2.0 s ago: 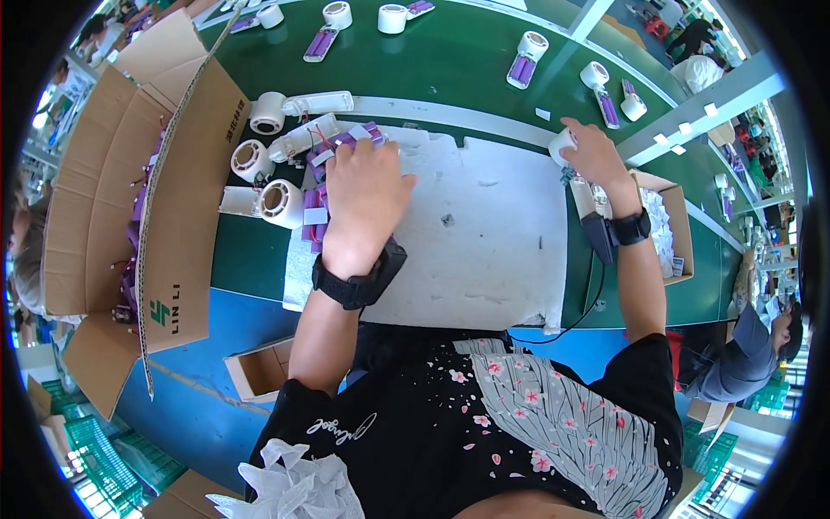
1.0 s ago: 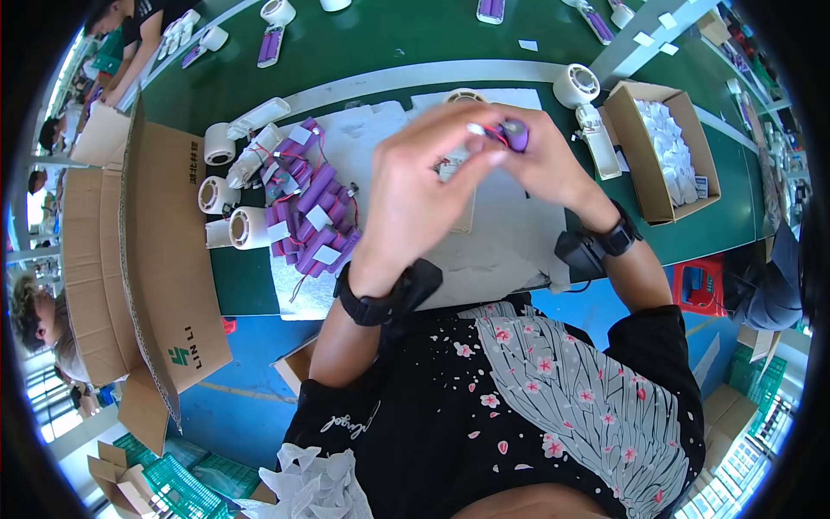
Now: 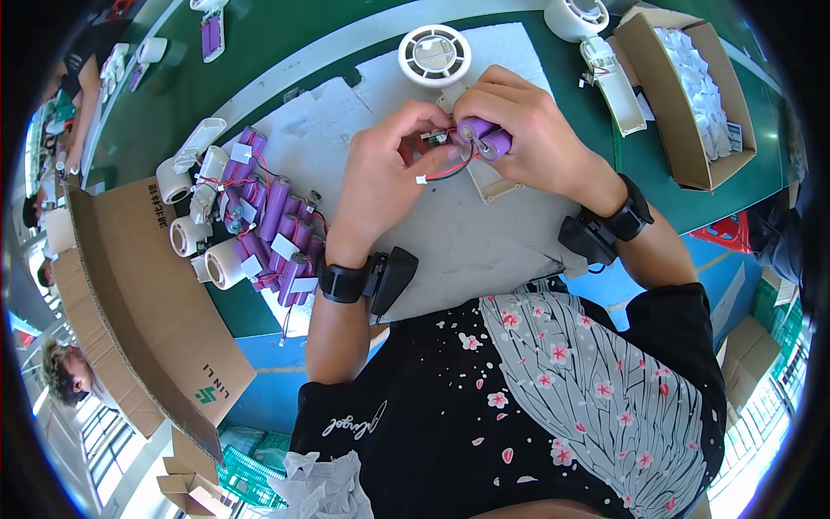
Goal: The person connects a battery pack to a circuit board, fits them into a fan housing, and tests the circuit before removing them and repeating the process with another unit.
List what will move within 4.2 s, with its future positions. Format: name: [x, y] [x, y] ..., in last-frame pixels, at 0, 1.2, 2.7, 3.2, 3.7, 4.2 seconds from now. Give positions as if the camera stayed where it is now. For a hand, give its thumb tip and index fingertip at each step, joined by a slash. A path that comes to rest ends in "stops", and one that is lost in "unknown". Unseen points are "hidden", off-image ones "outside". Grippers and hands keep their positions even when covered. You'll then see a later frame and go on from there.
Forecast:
purple battery pack: [485, 138] [489, 161] [509, 131] [500, 145] stops
small green circuit board: [436, 138] [433, 147] [416, 141] [422, 150] [421, 148] [414, 138]
left hand: [460, 151]/[444, 126] [447, 160]/[449, 142] [441, 144]/[443, 128] [436, 153]/[439, 139] [434, 157]/[438, 125] [429, 160]/[428, 113]
right hand: [474, 143]/[465, 122] [482, 162]/[461, 144] [462, 143]/[457, 128] [464, 153]/[459, 148] stops

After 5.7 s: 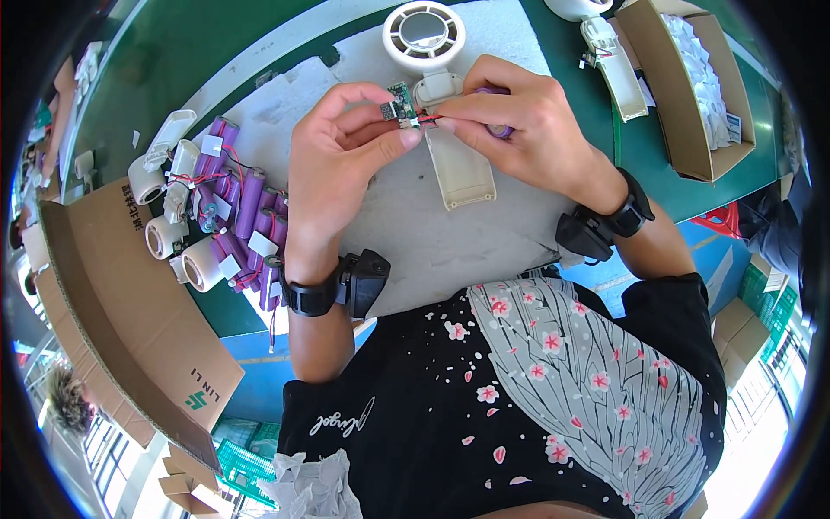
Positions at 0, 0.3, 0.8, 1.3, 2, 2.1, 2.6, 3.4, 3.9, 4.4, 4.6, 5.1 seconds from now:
white handheld fan housing: [440, 93] [440, 93] [440, 93] [440, 93] [440, 93] [440, 93] [440, 93] [440, 93] [440, 93] [434, 117] stops
purple battery pack: [495, 115] [494, 116] [493, 119] [492, 123] [487, 121] [488, 121] [482, 120] [485, 111] [480, 107] [482, 113] [485, 115] [491, 117]
small green circuit board: [401, 105] [405, 104] [413, 107] [415, 104] [410, 104] [412, 103] [431, 103] [436, 99] [432, 95] [436, 100] [439, 103] [441, 107]
left hand: [415, 134]/[394, 97] [416, 134]/[398, 92] [416, 139]/[410, 97] [414, 136]/[413, 91] [414, 135]/[410, 88] [413, 133]/[409, 86] [415, 130]/[422, 78] [412, 127]/[412, 99] [424, 130]/[415, 88] [426, 127]/[421, 86] [427, 130]/[423, 84] [428, 136]/[433, 86]
right hand: [454, 128]/[438, 114] [453, 129]/[442, 117] [449, 134]/[446, 126] [446, 138]/[446, 128] [443, 136]/[446, 126] [441, 137]/[446, 127] [439, 125]/[433, 79] [439, 120]/[423, 81] [433, 111]/[428, 74] [443, 110]/[441, 82] [449, 112]/[447, 87] [450, 114]/[446, 94]

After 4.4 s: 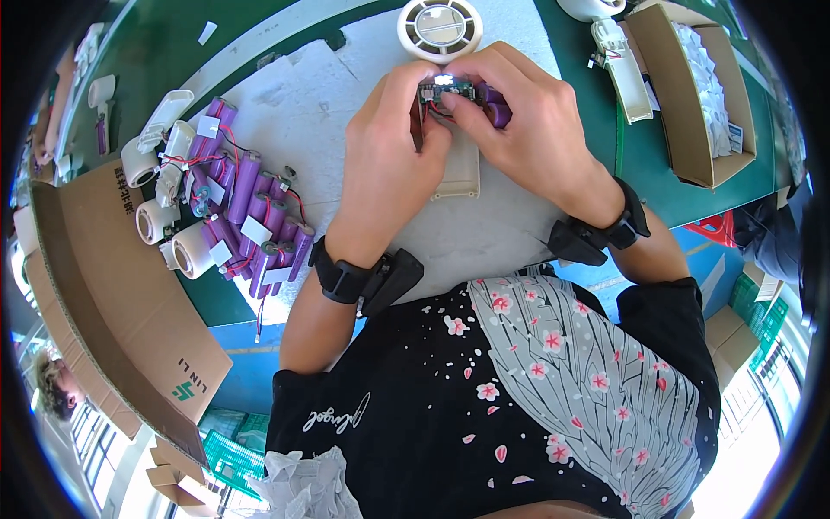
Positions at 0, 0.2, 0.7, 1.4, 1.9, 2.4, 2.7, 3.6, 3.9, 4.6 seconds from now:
white handheld fan housing: [447, 106] [448, 109] [448, 112] [448, 114] [449, 119] [444, 103] [422, 88] [425, 89] [428, 86] [431, 83]
purple battery pack: [494, 106] [497, 109] [503, 112] [504, 111] [507, 101] [516, 120] [503, 88] [484, 98] [486, 95] [503, 84]
small green circuit board: [447, 91] [451, 93] [452, 98] [444, 96] [454, 109] [448, 98] [427, 86] [428, 95] [428, 89] [432, 83]
left hand: [435, 117]/[433, 75] [435, 121]/[435, 73] [436, 127]/[444, 76] [434, 116]/[441, 71] [432, 117]/[461, 81] [427, 118]/[455, 80] [411, 106]/[431, 68] [416, 113]/[431, 77] [417, 113]/[431, 74] [425, 104]/[432, 66]
right hand: [454, 101]/[454, 73] [460, 103]/[460, 78] [461, 106]/[458, 85] [461, 101]/[455, 79] [463, 97]/[474, 77] [486, 146]/[471, 99] [510, 91]/[499, 62] [514, 105]/[520, 101] [511, 103]/[523, 102] [548, 78]/[546, 72]

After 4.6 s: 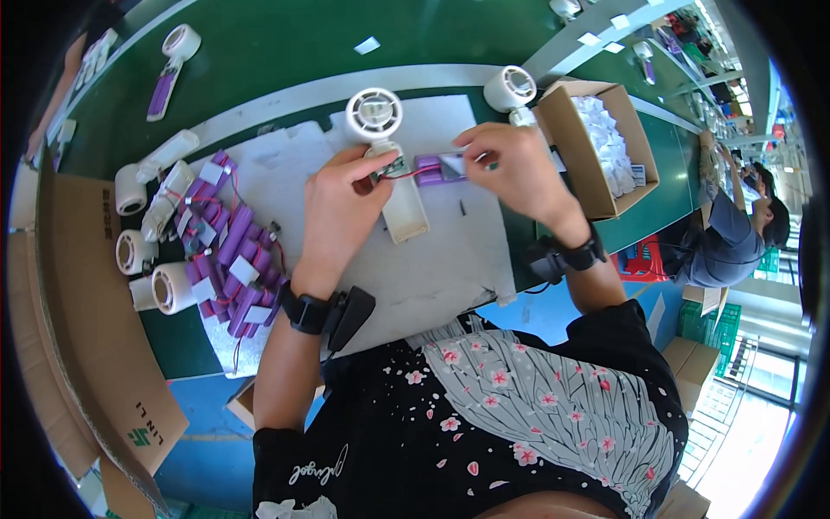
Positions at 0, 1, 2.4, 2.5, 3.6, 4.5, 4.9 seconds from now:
white handheld fan housing: [390, 166] [395, 168] [400, 170] [400, 171] [402, 167] [409, 159] [410, 162]
purple battery pack: [441, 169] [467, 202] [424, 222] [425, 222] [430, 211] [439, 202] [434, 213]
left hand: [382, 184]/[390, 154] [390, 185]/[396, 154] [383, 183]/[401, 156] [383, 182]/[401, 156] [401, 212]/[396, 162] stops
right hand: [474, 161]/[473, 156] [454, 215]/[413, 168] [426, 245]/[400, 194] [427, 245]/[400, 196] [427, 237]/[402, 174] [430, 236]/[398, 179] [433, 239]/[406, 187]

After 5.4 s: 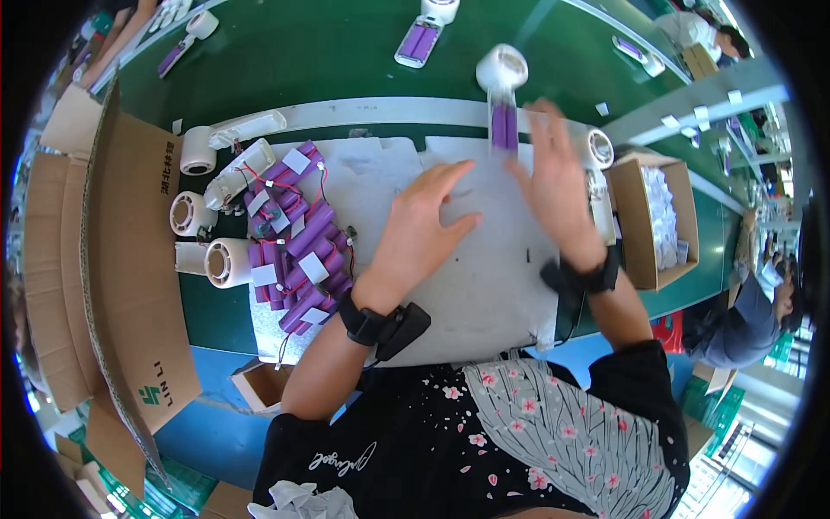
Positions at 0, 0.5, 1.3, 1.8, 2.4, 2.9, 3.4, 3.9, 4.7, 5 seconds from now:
white handheld fan housing: [502, 99] [532, 59] [532, 59] [532, 59] hidden hidden hidden hidden hidden hidden
purple battery pack: [503, 127] [524, 55] [524, 55] [524, 55] hidden hidden hidden hidden hidden hidden
white handheld fan housing: [597, 183] [583, 167] [483, 190] [483, 204] stops
purple battery pack: hidden hidden [288, 311] [502, 187] [513, 227] [509, 235] [509, 236] [510, 237] [510, 238] [517, 231]
small green circuit board: hidden hidden [459, 204] [460, 209] [461, 216] [462, 223] [466, 218] [454, 211] stops
left hand: [473, 217]/[473, 163] [472, 224]/[475, 195] [309, 317]/[297, 282] [506, 199]/[492, 161] [469, 232]/[462, 210] [462, 234]/[475, 212] [464, 231]/[482, 212] [457, 226]/[467, 205] [473, 221]/[465, 214] [471, 215]/[465, 210]
right hand: [505, 173]/[518, 127] [574, 163]/[586, 119] [492, 187]/[504, 141] [527, 198]/[514, 158] [486, 223]/[485, 212] [480, 230]/[482, 223] [481, 230]/[481, 222] [501, 231]/[487, 215] [483, 235]/[485, 217] [482, 225]/[479, 213]

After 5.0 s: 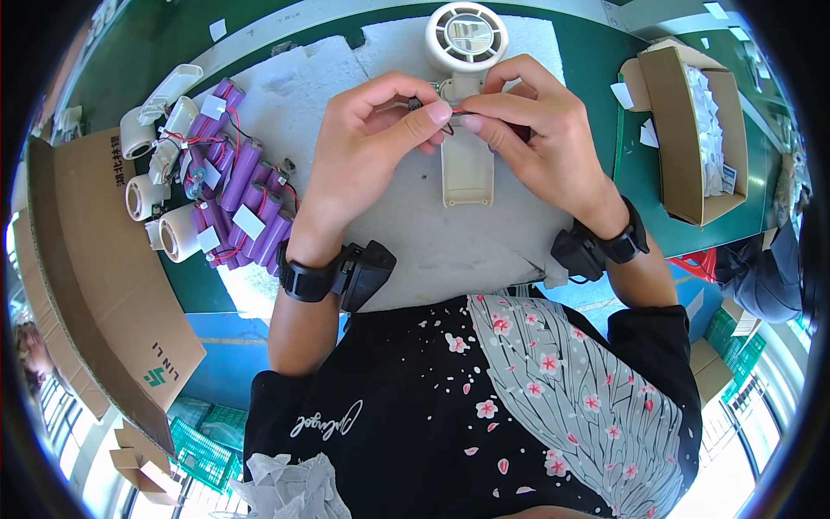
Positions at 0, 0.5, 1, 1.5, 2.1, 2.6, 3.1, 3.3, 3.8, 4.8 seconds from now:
purple battery pack: [520, 131] [515, 130] [518, 138] [517, 136] [518, 137] [518, 137] [514, 143] [512, 148] stops
small green circuit board: [418, 106] [420, 106] [434, 107] [435, 104] [440, 100] [443, 101] [450, 98] [453, 101] [458, 100] [469, 102]
left hand: [446, 112]/[441, 106] [438, 130]/[439, 96] [441, 138]/[440, 102] [441, 137]/[435, 96] [439, 133]/[438, 85] [439, 132]/[447, 89] [436, 127]/[454, 77] [436, 125]/[459, 73] [435, 124]/[448, 77] [438, 123]/[449, 94]
right hand: [470, 125]/[463, 108] [474, 120]/[466, 107] [478, 137]/[470, 127] [476, 130]/[472, 121] [476, 131]/[470, 121] [477, 131]/[472, 119] [469, 132]/[463, 118] [467, 121]/[458, 87] [464, 122]/[462, 80] [467, 122]/[462, 79]

